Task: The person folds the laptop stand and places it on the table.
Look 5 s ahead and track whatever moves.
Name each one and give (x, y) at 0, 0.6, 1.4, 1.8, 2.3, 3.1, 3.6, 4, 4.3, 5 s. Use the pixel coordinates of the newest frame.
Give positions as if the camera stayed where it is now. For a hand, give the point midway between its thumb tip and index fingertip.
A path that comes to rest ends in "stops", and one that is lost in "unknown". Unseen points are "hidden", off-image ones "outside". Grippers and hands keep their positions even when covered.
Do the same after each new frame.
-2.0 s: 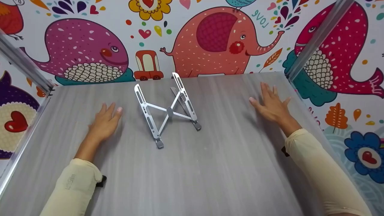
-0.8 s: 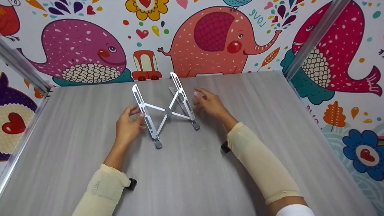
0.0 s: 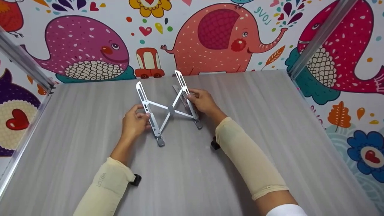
silver folding laptop stand: (172, 110) (177, 112) (194, 118) (195, 118) (195, 118) (195, 117) (195, 115) (196, 114) stops
left hand: (148, 114) (154, 111) (171, 114) (173, 114) (174, 116) (176, 116) (177, 115) (181, 115) (184, 115) (193, 116)
right hand: (187, 96) (195, 102) (214, 109) (215, 110) (215, 114) (213, 114) (213, 115) (211, 116) (209, 116) (201, 118)

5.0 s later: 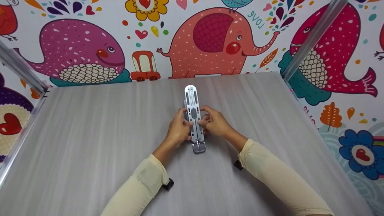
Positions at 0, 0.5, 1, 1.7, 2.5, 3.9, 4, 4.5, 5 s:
left hand: (190, 118) (193, 118) (194, 128) (197, 137) (184, 134) (168, 144) (168, 143) (161, 136) (161, 121)
right hand: (197, 120) (198, 120) (198, 103) (188, 92) (196, 95) (204, 117) (204, 117) (206, 119) (211, 124)

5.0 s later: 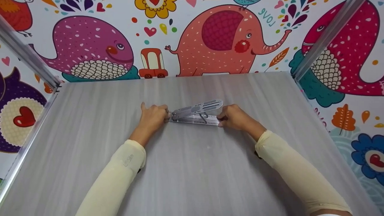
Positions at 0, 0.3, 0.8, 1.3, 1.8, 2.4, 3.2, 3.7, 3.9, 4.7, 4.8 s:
silver folding laptop stand: (194, 112) (194, 112) (194, 112) (195, 112) (195, 112) (195, 112) (202, 115) (201, 116) stops
left hand: (167, 118) (169, 114) (170, 114) (176, 118) (187, 113) (188, 112) (196, 110) (201, 111) (201, 111) (197, 111) (197, 111)
right hand: (217, 123) (217, 129) (217, 130) (219, 125) (220, 128) (220, 131) (213, 144) (202, 147) stops

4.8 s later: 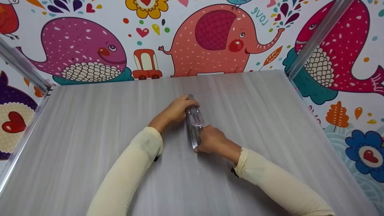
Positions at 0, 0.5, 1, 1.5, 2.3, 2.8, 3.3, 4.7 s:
left hand: (192, 112) (184, 111) (179, 119) (179, 118) (178, 105) (181, 106) (182, 110) (198, 143)
right hand: (198, 150) (204, 130) (206, 116) (206, 116) (201, 106) (196, 111) (196, 118) (199, 140)

